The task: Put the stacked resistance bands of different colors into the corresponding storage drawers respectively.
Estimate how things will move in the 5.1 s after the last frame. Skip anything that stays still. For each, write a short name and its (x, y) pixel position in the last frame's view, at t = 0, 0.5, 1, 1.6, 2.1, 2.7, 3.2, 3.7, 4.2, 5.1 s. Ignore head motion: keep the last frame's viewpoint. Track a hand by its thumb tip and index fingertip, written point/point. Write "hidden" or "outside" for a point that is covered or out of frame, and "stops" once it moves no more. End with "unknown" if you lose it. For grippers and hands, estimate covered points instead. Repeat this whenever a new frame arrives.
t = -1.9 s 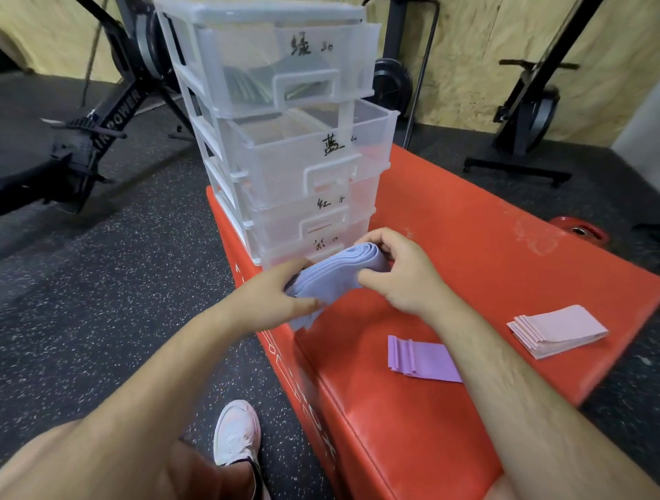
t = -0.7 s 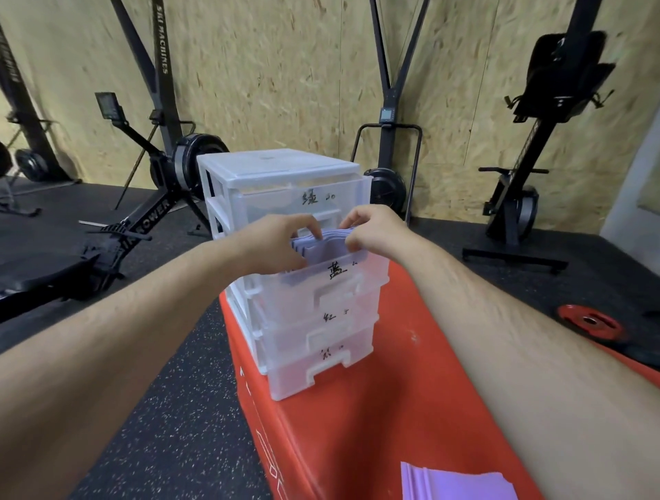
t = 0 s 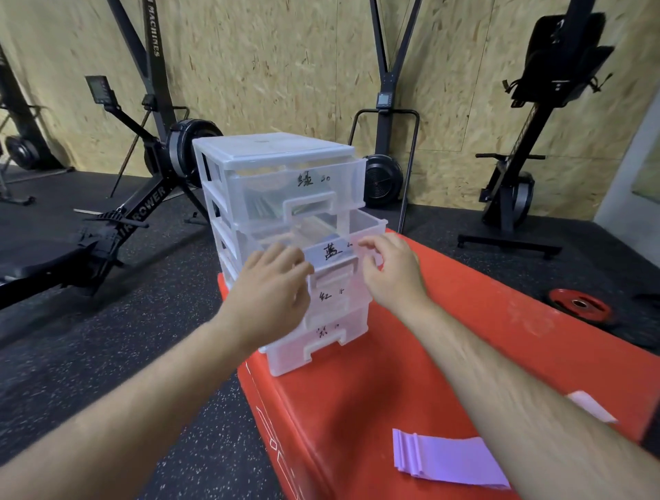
stack of pink resistance bands: (588, 407) (588, 407) (588, 407) (587, 420) (570, 401) (469, 343) (336, 274) (320, 268) (300, 299) (300, 299)
clear drawer labeled 蓝 (blue): (324, 264) (306, 245) (309, 238) stops
clear drawer labeled 红 (red): (322, 302) (322, 302) (322, 302) (322, 302) (322, 302) (322, 302) (322, 302) (322, 302) (325, 301) (306, 288)
left hand: (297, 284)/(302, 273) (296, 309)/(289, 268) (389, 355)/(388, 321) (583, 442)/(576, 415) (565, 401)/(544, 345) (435, 353)/(438, 325) (309, 286)/(319, 267) (295, 277)/(306, 264) (286, 294)/(302, 279) (319, 332)/(324, 299)
right hand: (370, 259)/(358, 246) (347, 286)/(329, 245) (415, 353)/(395, 318) (601, 415)/(594, 391) (586, 393)/(575, 380) (497, 348)/(496, 320) (371, 274)/(365, 259) (348, 270)/(346, 256) (356, 282)/(347, 262) (349, 326)/(336, 287)

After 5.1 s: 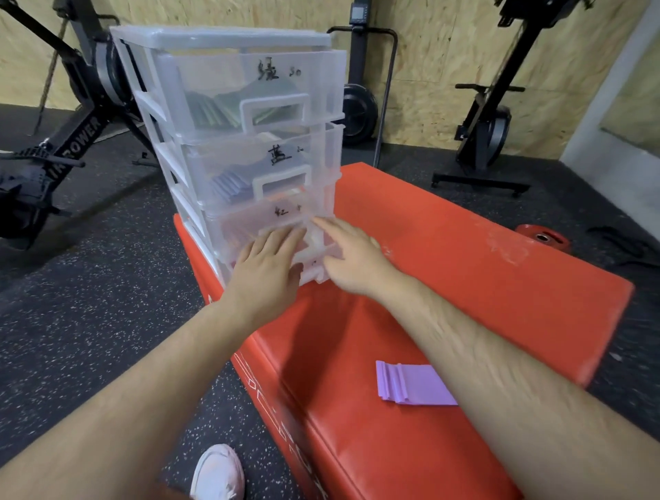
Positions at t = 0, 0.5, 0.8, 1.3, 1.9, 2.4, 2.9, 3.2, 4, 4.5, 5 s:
stack of purple resistance bands: (419, 383) (429, 381) (433, 386) (403, 347) (308, 264) (293, 242) (292, 246) (290, 249) (232, 265) stops
clear drawer labeled 紫 (purple): (307, 266) (307, 266) (307, 266) (307, 266) (307, 266) (307, 266) (307, 266) (307, 266) (288, 271) (259, 256) (226, 251)
left hand: (295, 269)/(299, 231) (409, 374)/(424, 350) (422, 389)/(429, 365) (401, 359)/(386, 352) (307, 283)/(306, 276) (252, 255)/(272, 238) (256, 265)/(268, 251) (255, 263)/(267, 250) (263, 285)/(257, 264) (243, 276)/(220, 252) (223, 236)/(207, 218)
right hand: (329, 260)/(312, 218) (463, 375)/(450, 355) (465, 397)/(466, 376) (439, 333)/(426, 323) (329, 247)/(324, 224) (315, 238)/(310, 229) (319, 237)/(309, 233) (316, 238)/(305, 235) (280, 279)/(275, 270) (244, 306)/(244, 270) (248, 280)/(240, 237)

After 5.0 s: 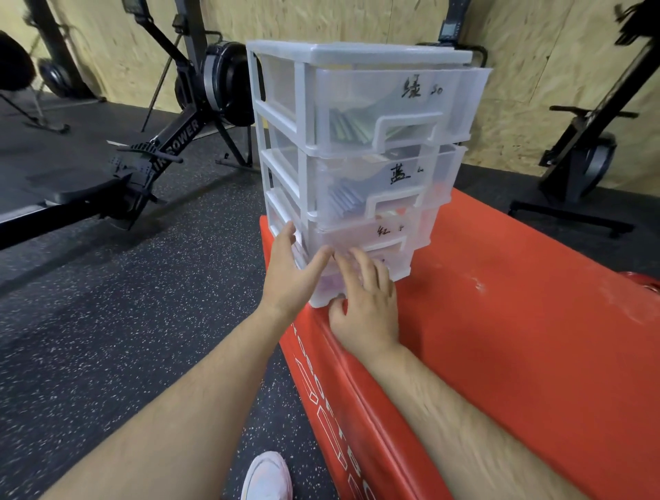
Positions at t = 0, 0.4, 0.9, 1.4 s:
clear drawer labeled 蓝 (blue): (390, 186) (390, 186) (381, 179) (370, 180)
clear drawer labeled 红 (red): (377, 235) (372, 231) (352, 227) (352, 227)
left hand: (328, 250)/(316, 231) (320, 235)/(307, 226) (327, 186)/(304, 176) (334, 131)/(304, 108)
right hand: (346, 299)/(342, 254) (348, 290)/(337, 252) (349, 258)/(338, 197) (349, 200)/(345, 136)

